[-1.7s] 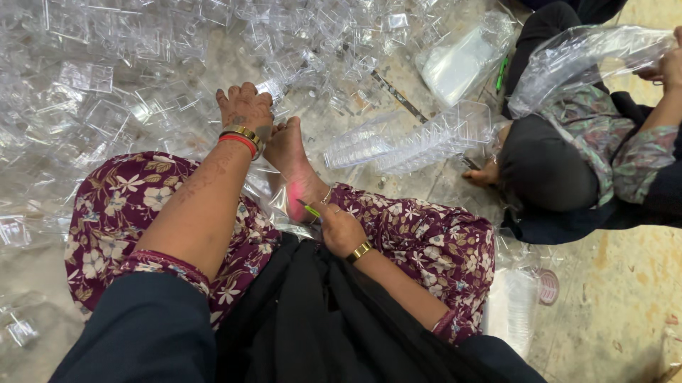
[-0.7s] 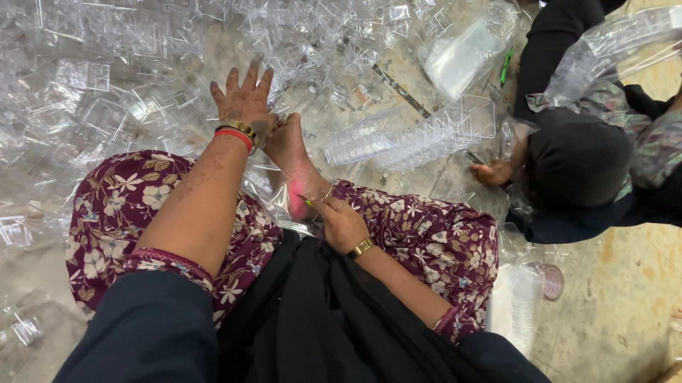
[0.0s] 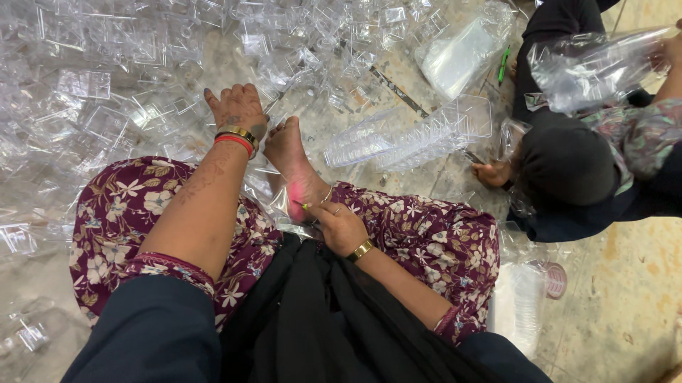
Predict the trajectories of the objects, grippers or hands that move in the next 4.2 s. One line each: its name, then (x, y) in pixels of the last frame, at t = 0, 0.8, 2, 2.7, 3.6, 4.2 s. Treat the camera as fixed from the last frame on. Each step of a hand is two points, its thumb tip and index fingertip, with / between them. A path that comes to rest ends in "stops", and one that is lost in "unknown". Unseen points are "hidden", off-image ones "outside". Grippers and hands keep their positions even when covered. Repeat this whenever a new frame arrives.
yellow-green utility knife: (306, 206) (346, 216) (337, 209) (334, 214) (330, 218) (326, 224)
clear plastic box: hidden (304, 193) (304, 191) (306, 197) (290, 227) (291, 236)
left hand: (271, 114)/(249, 87) (297, 193)/(279, 162) (313, 207)/(303, 157) (315, 205)/(302, 150) (294, 189)/(306, 214) (304, 204)/(307, 228)
right hand: (323, 221)/(308, 207) (326, 221)/(337, 196) (319, 214)/(330, 185) (321, 218)/(330, 183) (318, 248)/(326, 216) (310, 265)/(325, 217)

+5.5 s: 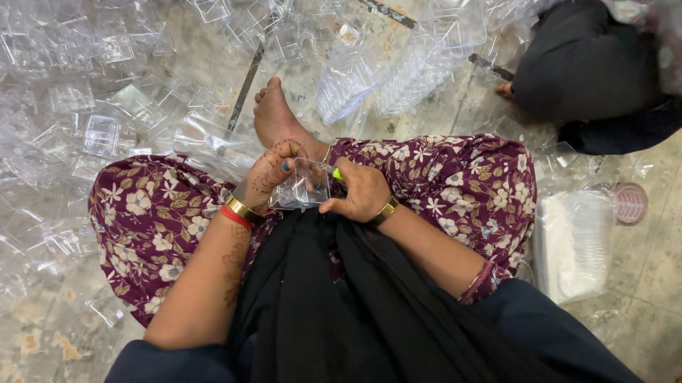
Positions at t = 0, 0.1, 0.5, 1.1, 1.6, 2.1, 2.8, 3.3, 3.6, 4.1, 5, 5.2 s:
yellow-green utility knife: (337, 174) (337, 178) (336, 187) (334, 171) (346, 166) (336, 174) (324, 175) (324, 185) (329, 185) (340, 172) (358, 161) (355, 167)
clear plastic box: (299, 184) (299, 182) (298, 178) (276, 130) (291, 146) (307, 157) (354, 62) stops
clear plastic box: hidden hidden hidden hidden hidden hidden hidden hidden hidden (233, 80) (322, 158) (321, 167)
left hand: (286, 163)/(304, 161) (285, 164)/(301, 160) (284, 156)/(296, 154) (245, 117)/(263, 113) (281, 137)/(270, 122) (308, 153)/(302, 135) (369, 74)/outside (306, 60)/outside (220, 78)/(193, 44) (259, 88)/(224, 65) (308, 155)/(309, 148) (314, 169)/(316, 161)
right hand: (321, 209)/(341, 177) (321, 206)/(342, 179) (320, 195)/(340, 187) (328, 174)/(333, 179) (325, 172)/(336, 156) (323, 183)/(327, 165) (316, 182)/(317, 170) (320, 192)/(319, 181) (323, 195)/(324, 185) (330, 179)/(329, 167) (341, 162)/(337, 158) (338, 166)/(334, 163)

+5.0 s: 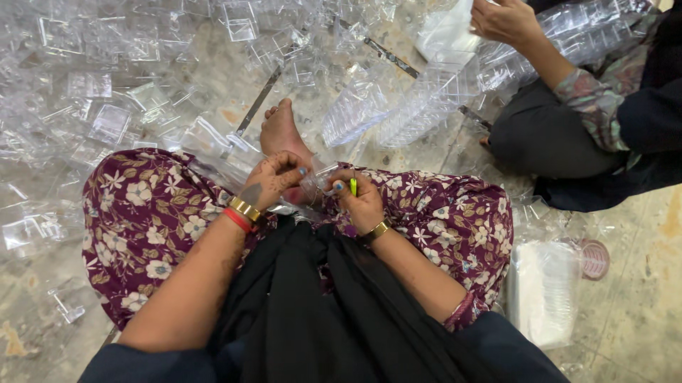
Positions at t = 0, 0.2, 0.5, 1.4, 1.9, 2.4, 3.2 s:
yellow-green utility knife: (353, 186) (349, 191) (334, 201) (371, 185) (379, 164) (369, 163) (356, 196)
clear plastic box: (319, 179) (316, 187) (312, 189) (336, 188) (336, 170) (333, 160) (318, 180)
left hand: (306, 174)/(308, 168) (309, 188)/(311, 181) (308, 189)/(312, 180) (326, 157)/(308, 126) (348, 168)/(353, 141) (332, 137)/(322, 111) (306, 167)/(311, 145)
right hand: (337, 185)/(333, 181) (333, 188)/(329, 185) (327, 200)/(320, 192) (358, 188)/(354, 190) (363, 158)/(358, 149) (348, 168)/(352, 155) (341, 196)/(345, 178)

